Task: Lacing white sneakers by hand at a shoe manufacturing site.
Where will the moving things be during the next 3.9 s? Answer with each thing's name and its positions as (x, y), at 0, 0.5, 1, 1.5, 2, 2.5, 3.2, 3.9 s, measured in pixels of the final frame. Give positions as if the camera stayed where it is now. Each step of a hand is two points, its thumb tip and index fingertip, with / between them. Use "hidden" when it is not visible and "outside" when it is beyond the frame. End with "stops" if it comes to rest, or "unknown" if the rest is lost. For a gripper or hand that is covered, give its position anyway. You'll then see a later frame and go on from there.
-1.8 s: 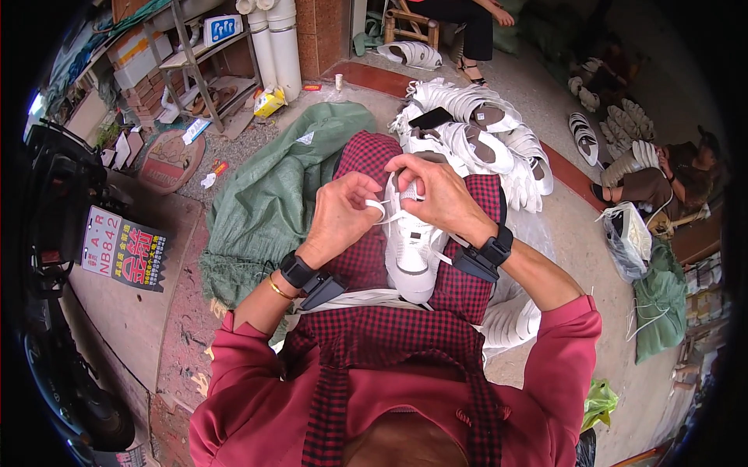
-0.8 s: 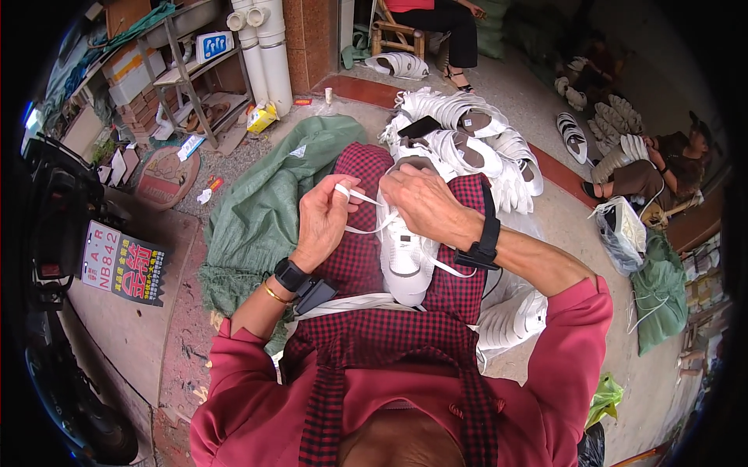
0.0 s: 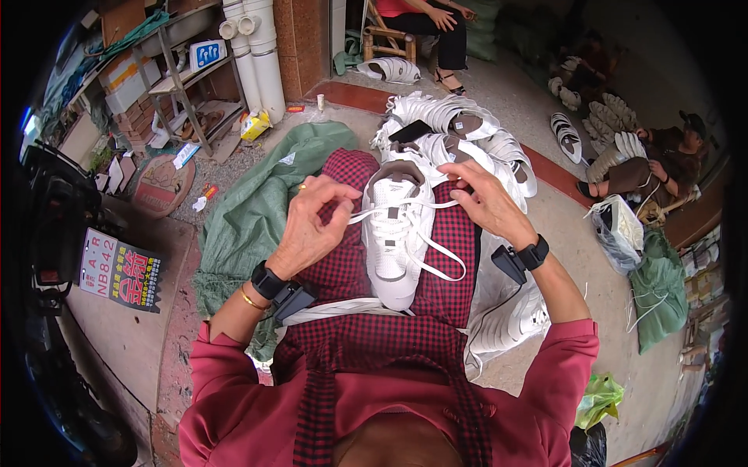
left hand: (350, 210)/(357, 203) (386, 200)/(387, 197) (390, 190)/(390, 186) (399, 205)/(400, 200) (403, 208)/(402, 206) (260, 140)/(261, 138) (357, 201)/(363, 184) (354, 199)/(357, 191)
right hand: (459, 191)/(451, 172) (425, 204)/(408, 194) (418, 221)/(409, 199) (417, 222)/(417, 202) (420, 219)/(421, 201) (426, 215)/(417, 198) (441, 206)/(433, 195) (434, 218)/(422, 209)

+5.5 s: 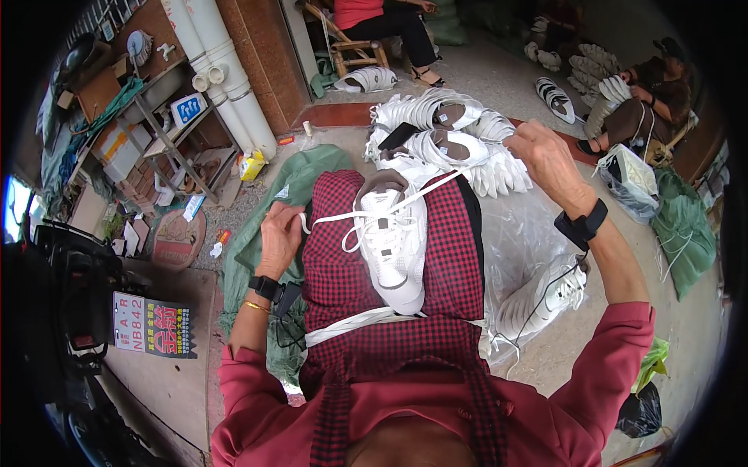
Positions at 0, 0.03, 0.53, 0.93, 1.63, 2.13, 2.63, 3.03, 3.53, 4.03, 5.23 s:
white flat shoelace: (385, 217) (384, 216) (394, 226) (395, 224) (392, 228) (381, 221) (380, 228) (374, 233) (380, 230) (381, 234) (387, 225)
left hand: (298, 217)/(302, 208) (303, 213)/(307, 205) (377, 206)/(385, 204) (382, 208)/(389, 207) (385, 209)/(389, 207) (328, 195)/(336, 189) (348, 211)/(354, 203) (354, 222)/(355, 215) (355, 216)/(356, 212) (359, 218)/(357, 215) (346, 224)/(352, 218)
right hand: (522, 153)/(513, 144) (521, 149)/(512, 140) (430, 191)/(420, 186) (414, 201)/(417, 198) (400, 210)/(398, 200) (405, 209)/(400, 201) (410, 192)/(387, 183) (381, 213)/(365, 198) (378, 211)/(365, 194) (373, 212)/(360, 194) (436, 208)/(439, 204)

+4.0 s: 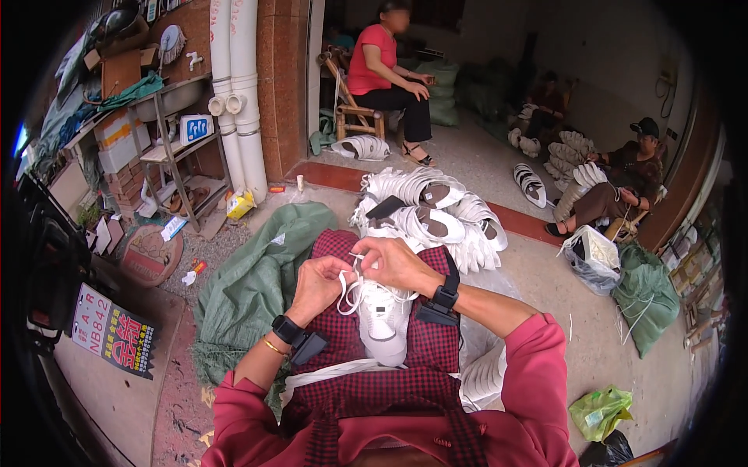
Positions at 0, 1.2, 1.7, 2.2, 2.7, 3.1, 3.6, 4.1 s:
white sneaker upper: (382, 312) (383, 306) (379, 311) (421, 238) (456, 270) (478, 283) (385, 287) hidden
white flat shoelace: (372, 292) (379, 284) (363, 291) (435, 215) (423, 234) (412, 252) (397, 276) hidden
white sneaker upper: hidden hidden hidden (380, 303) (382, 311) (367, 270) (291, 282) (370, 299)
left hand: (353, 274)/(351, 271) (341, 277)/(347, 273) (332, 292)/(335, 275) (328, 287)/(330, 275) (366, 265)/(366, 260) (324, 217)/(335, 218) (262, 228)/(284, 226) (351, 241)/(349, 245)
right hand: (369, 271)/(359, 253) (426, 274)/(429, 270) (370, 269)/(377, 259) (437, 201)/(420, 216) (455, 206)/(436, 220) (481, 236)/(463, 247) (412, 250)/(409, 242) (407, 303)/(402, 275)

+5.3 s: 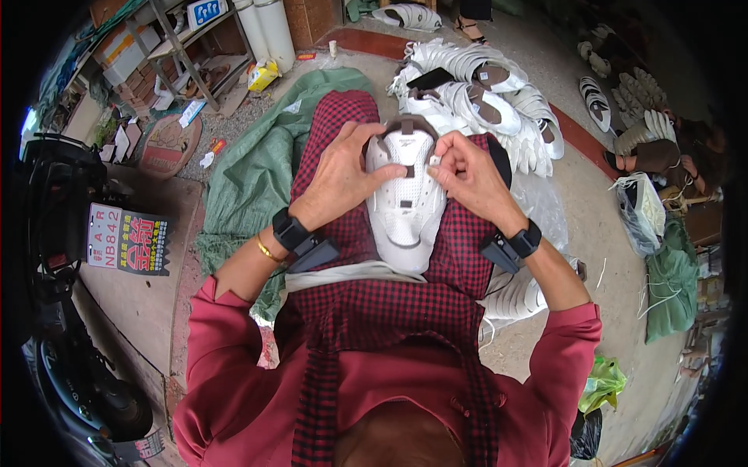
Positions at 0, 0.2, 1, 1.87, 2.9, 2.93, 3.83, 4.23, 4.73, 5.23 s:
white flat shoelace: hidden hidden (400, 259) (462, 235) (443, 204) (442, 204) (436, 207) (426, 202) (408, 202) (409, 204)
left hand: (396, 168)/(383, 123) (391, 171)/(377, 141) (374, 262)/(368, 263) (438, 242)/(436, 239) (397, 221)/(405, 195) (396, 221)/(405, 196) (393, 222)/(404, 200) (398, 221)/(405, 195) (399, 214)/(396, 191) (399, 213)/(400, 198)
right hand: (432, 167)/(440, 156) (436, 190)/(443, 188) (426, 255)/(428, 275) (484, 199)/(467, 177) (426, 204)/(432, 201) (426, 204)/(433, 201) (424, 209)/(430, 207) (419, 208)/(418, 202) (422, 202)/(426, 197) (425, 202)/(423, 195)

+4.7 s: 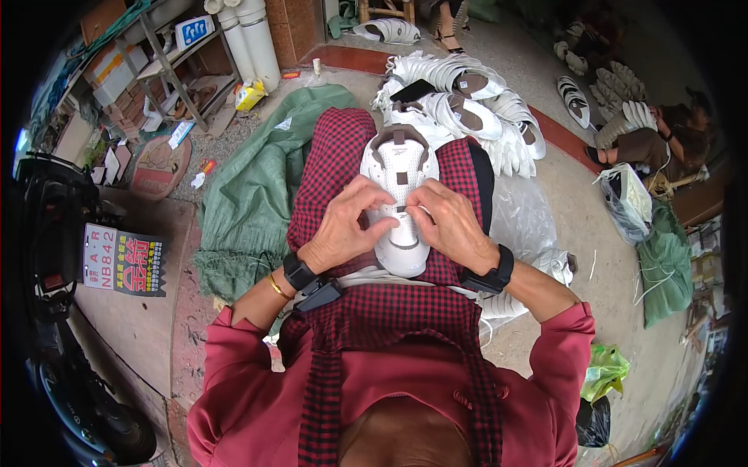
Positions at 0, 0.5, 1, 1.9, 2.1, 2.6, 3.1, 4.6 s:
white flat shoelace: (400, 210) (402, 212) (358, 204) (411, 208) (405, 208) (415, 209) (417, 207) (399, 211)
left hand: (392, 223)/(389, 200) (392, 222)/(392, 207) (189, 199)/(187, 198) (339, 220)/(345, 208) (249, 212)/(256, 202) (113, 251)/(111, 243) (118, 224)/(115, 215) (373, 216)/(368, 210)
right hand: (413, 210)/(417, 204) (416, 210)/(414, 203) (423, 219)/(419, 195) (501, 214)/(500, 204) (555, 207)/(553, 201) (632, 240)/(633, 236) (636, 222)/(639, 213) (419, 213)/(420, 199)

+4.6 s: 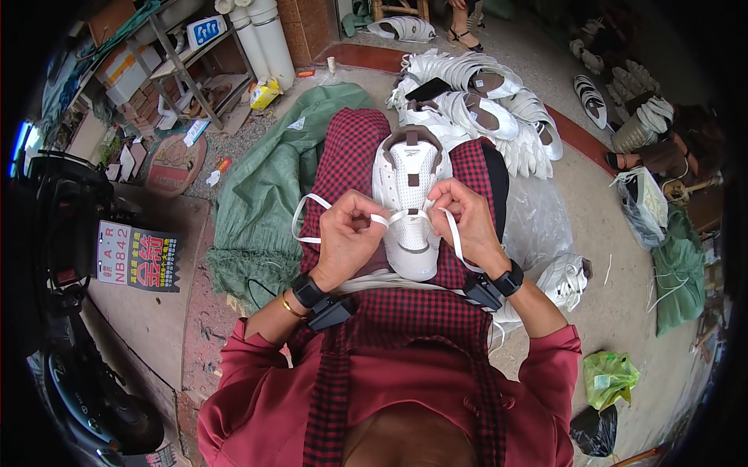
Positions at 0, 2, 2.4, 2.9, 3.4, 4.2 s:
white flat shoelace: (411, 212) (406, 208) (407, 213) (409, 214) (416, 211) (390, 196)
left hand: (385, 218)/(380, 212) (387, 199)/(382, 197) (389, 199)/(380, 194) (399, 185)/(397, 184) (409, 166)/(416, 160) unknown
right hand: (432, 215)/(433, 201) (423, 197)/(432, 194) (420, 197)/(431, 198) (417, 160)/(412, 176) (426, 163)/(419, 160) (421, 169)/(413, 168)

